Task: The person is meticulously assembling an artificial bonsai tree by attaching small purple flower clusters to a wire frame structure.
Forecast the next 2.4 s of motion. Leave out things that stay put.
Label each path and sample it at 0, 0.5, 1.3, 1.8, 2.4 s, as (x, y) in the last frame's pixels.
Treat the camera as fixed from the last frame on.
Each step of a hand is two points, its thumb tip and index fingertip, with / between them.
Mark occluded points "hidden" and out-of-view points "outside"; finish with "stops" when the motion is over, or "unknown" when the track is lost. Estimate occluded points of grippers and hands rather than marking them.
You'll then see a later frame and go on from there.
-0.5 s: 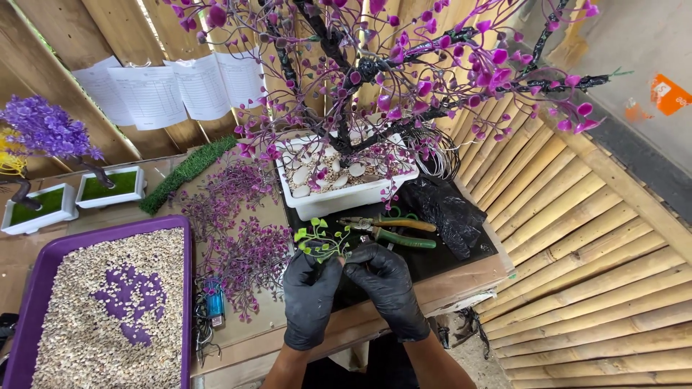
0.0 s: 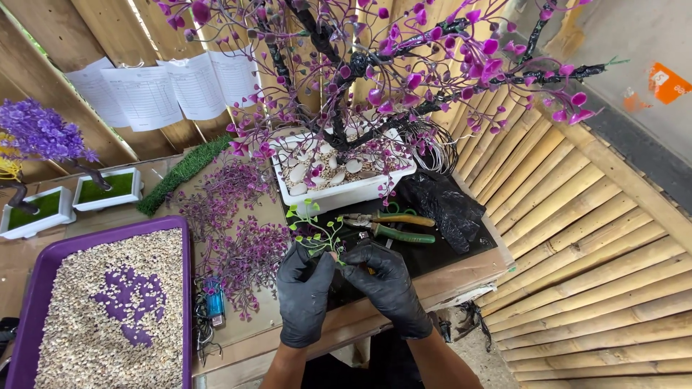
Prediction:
green artificial leaf sprig: (319, 234) (312, 236) (296, 241) (309, 243) (304, 243)
left hand: (333, 253)/(330, 250) (329, 255)/(326, 255) (316, 255)/(315, 256) (322, 258)/(319, 259) (323, 255)/(322, 254)
right hand: (343, 269)/(345, 264) (340, 265)/(342, 266) (345, 253)/(341, 247) (338, 257)/(337, 256) (342, 260)/(336, 243)

